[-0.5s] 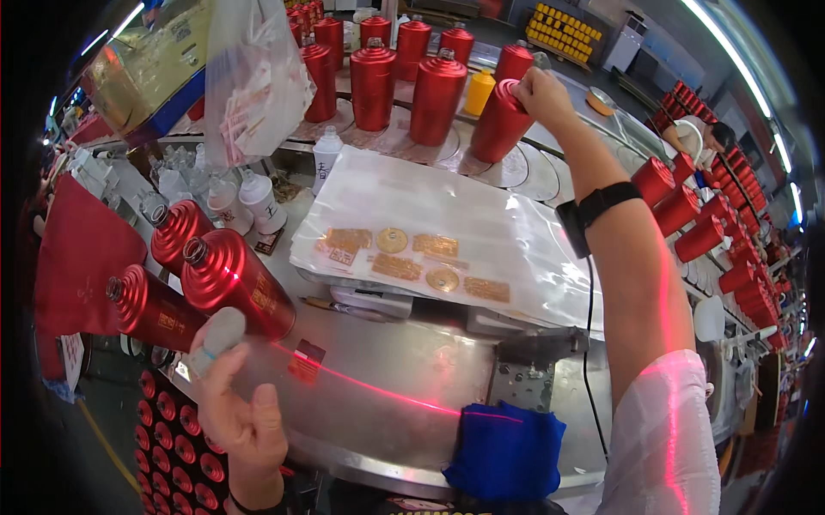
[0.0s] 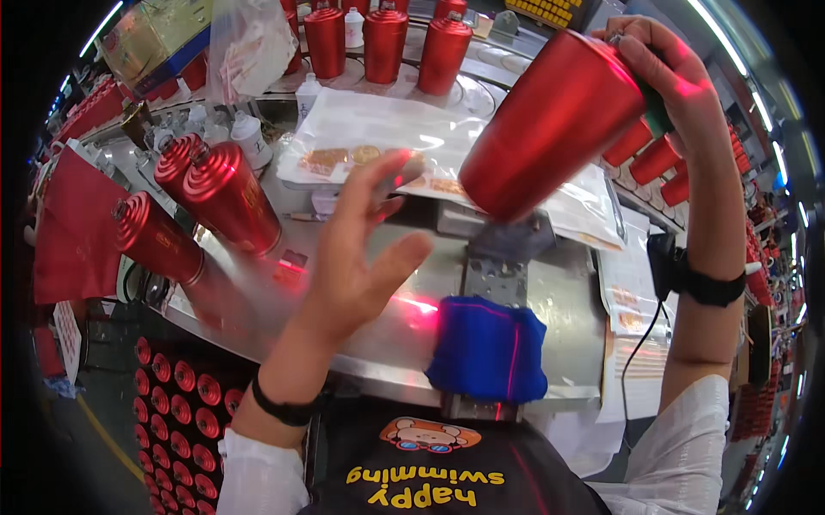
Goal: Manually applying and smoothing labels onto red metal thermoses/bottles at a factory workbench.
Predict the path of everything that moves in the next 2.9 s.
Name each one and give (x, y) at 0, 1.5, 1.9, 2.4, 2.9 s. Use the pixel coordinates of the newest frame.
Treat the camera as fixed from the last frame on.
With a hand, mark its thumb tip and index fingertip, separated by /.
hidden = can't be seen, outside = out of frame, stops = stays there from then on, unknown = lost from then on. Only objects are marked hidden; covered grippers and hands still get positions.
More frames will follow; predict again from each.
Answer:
red metal bottle: (552, 124) (515, 310) (489, 302) (473, 309) (476, 309)
gold lettered label: (624, 299) (624, 299) (624, 299) (624, 299) (630, 272)
left hand: (427, 243)/(397, 162) (490, 387)/(476, 303) (473, 379)/(456, 302) (461, 387)/(440, 309) (467, 389)/(439, 310)
right hand: (615, 47)/(605, 51) (555, 332)/(558, 287) (612, 315)/(612, 293) (634, 314)/(621, 298) (623, 285)/(623, 265)

